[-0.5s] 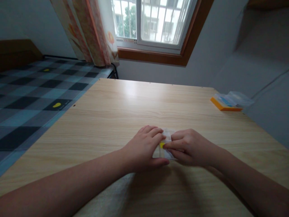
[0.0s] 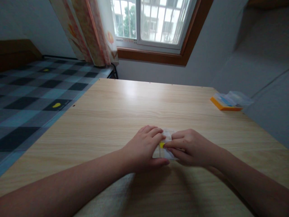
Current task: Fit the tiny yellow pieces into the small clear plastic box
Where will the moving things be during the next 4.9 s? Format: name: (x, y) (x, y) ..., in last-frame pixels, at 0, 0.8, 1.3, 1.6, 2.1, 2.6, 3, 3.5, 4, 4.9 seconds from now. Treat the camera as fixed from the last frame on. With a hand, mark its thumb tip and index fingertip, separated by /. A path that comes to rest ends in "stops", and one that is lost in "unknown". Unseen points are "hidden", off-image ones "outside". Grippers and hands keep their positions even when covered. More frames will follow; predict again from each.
small clear plastic box with yellow pieces: (164, 148) (164, 148) (166, 145) (166, 144) (167, 145) (166, 143) (166, 143) (166, 141) (193, 121) hidden
left hand: (166, 164)/(166, 140) (166, 164)/(165, 141) (165, 160)/(167, 135) (162, 157)/(165, 124) (161, 154)/(163, 119) (165, 151)/(164, 134) (165, 146)/(164, 137) (161, 142)/(162, 135) (153, 126)/(155, 120) (152, 130)/(156, 127)
right hand: (171, 150)/(170, 153) (171, 149)/(167, 151) (170, 129)/(166, 127) (171, 127)/(167, 126) (172, 140)/(172, 142) (170, 149)/(169, 145) (169, 148)/(168, 145) (173, 152)/(166, 141) (197, 127)/(196, 117) (220, 95)/(225, 94)

